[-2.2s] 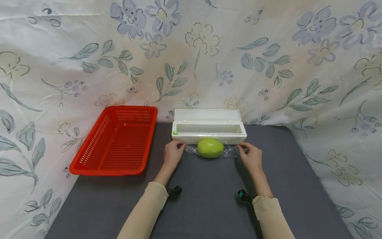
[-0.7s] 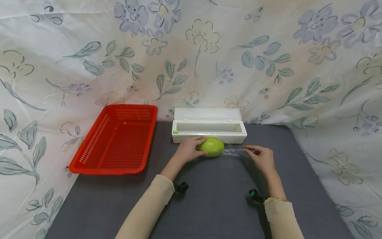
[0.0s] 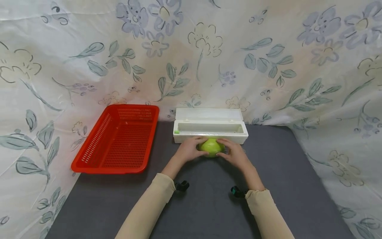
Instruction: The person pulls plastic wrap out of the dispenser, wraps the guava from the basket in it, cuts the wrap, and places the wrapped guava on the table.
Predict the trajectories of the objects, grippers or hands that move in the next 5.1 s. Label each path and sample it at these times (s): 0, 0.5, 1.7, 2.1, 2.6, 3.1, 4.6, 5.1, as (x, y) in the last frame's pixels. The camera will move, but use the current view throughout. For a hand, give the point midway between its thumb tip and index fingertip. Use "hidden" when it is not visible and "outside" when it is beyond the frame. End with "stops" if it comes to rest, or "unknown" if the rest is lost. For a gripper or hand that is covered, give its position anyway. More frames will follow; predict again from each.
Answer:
green guava: (211, 147) (212, 146) (211, 143) (211, 142) (212, 141) (212, 139) (213, 135) (213, 134)
clear plastic wrap sheet: (212, 147) (212, 146) (211, 145) (211, 143) (212, 142) (212, 140) (213, 136) (213, 135)
left hand: (210, 146) (210, 142) (207, 137) (214, 146) (213, 144) (211, 141) (206, 135) (208, 135)
right hand: (217, 148) (219, 144) (217, 148) (218, 145) (219, 143) (217, 142) (221, 137) (221, 137)

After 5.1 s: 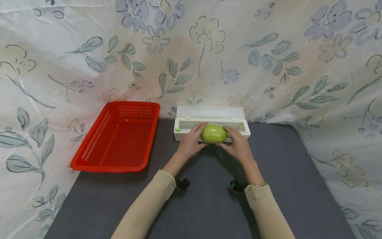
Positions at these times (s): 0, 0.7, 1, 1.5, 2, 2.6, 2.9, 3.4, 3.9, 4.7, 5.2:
green guava: (214, 133) (214, 132) (215, 124) (215, 114) (216, 106) (218, 97) (218, 94) (220, 89) (223, 83) (224, 99) (224, 116)
clear plastic wrap sheet: (214, 134) (214, 132) (215, 125) (215, 117) (216, 109) (217, 102) (218, 100) (219, 96) (221, 91) (222, 104) (223, 119)
left hand: (209, 134) (208, 132) (209, 125) (209, 115) (209, 107) (212, 98) (213, 96) (215, 91) (217, 84) (216, 99) (215, 117)
right hand: (222, 136) (226, 133) (227, 127) (227, 116) (227, 108) (230, 99) (229, 96) (231, 91) (235, 85) (236, 101) (238, 120)

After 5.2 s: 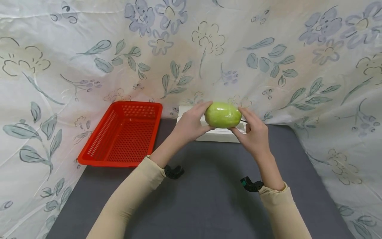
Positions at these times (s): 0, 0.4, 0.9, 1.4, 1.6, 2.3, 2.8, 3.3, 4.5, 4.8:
green guava: (223, 115) (219, 136) (214, 159) (212, 162) (212, 161) (212, 158) (211, 155) (212, 153) (211, 147) (210, 145)
clear plastic wrap sheet: (222, 118) (218, 136) (215, 151) (213, 153) (213, 153) (213, 151) (212, 150) (213, 150) (212, 146) (211, 145)
left hand: (214, 116) (211, 136) (208, 160) (206, 162) (206, 161) (206, 160) (207, 154) (208, 154) (209, 147) (208, 145)
right hand: (236, 118) (232, 139) (226, 162) (222, 164) (222, 163) (221, 161) (220, 157) (222, 154) (221, 148) (218, 147)

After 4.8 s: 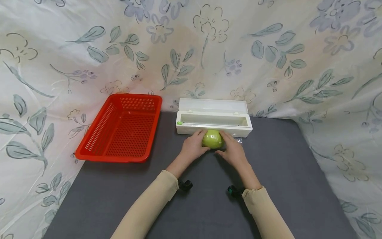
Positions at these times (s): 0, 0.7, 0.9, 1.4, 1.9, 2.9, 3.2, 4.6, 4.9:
small green slide cutter: hidden hidden hidden hidden hidden (179, 122) (178, 122) (199, 123) (212, 124)
left hand: (210, 140) (209, 139) (209, 139) (203, 133) (178, 121) stops
right hand: (220, 142) (219, 140) (219, 141) (220, 138) (216, 131) (180, 121) (180, 121) (201, 122) (214, 123)

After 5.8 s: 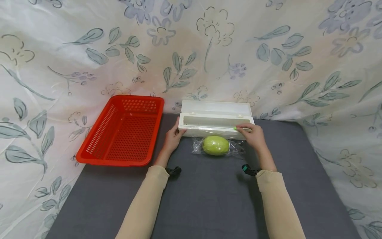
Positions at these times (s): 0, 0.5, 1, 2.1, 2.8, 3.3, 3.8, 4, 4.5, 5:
small green slide cutter: (235, 128) (244, 128) (250, 131) (253, 130) stops
left hand: (183, 123) (183, 123) (183, 124) (183, 133) (191, 133) (191, 131) stops
right hand: (238, 128) (247, 128) (254, 130) (258, 137) (245, 137) stops

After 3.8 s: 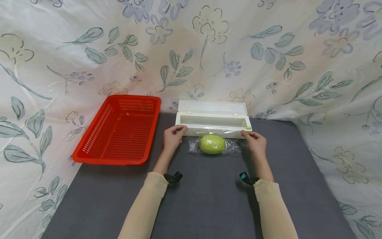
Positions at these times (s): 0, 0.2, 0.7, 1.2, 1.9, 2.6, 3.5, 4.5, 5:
green guava: (212, 144) (212, 144) (212, 144) (212, 144) (212, 144) (212, 144) (212, 144) (212, 153) (211, 149)
clear plastic wrap sheet: (214, 140) (213, 141) (213, 140) (213, 141) (214, 142) (214, 145) (213, 151) (212, 152) (211, 149)
left hand: (188, 127) (188, 128) (187, 129) (186, 129) (185, 131) (183, 136) (184, 151) (211, 153) (209, 147)
right hand: (245, 132) (243, 132) (241, 133) (244, 134) (246, 138) (248, 144) (244, 155) (217, 153) (218, 148)

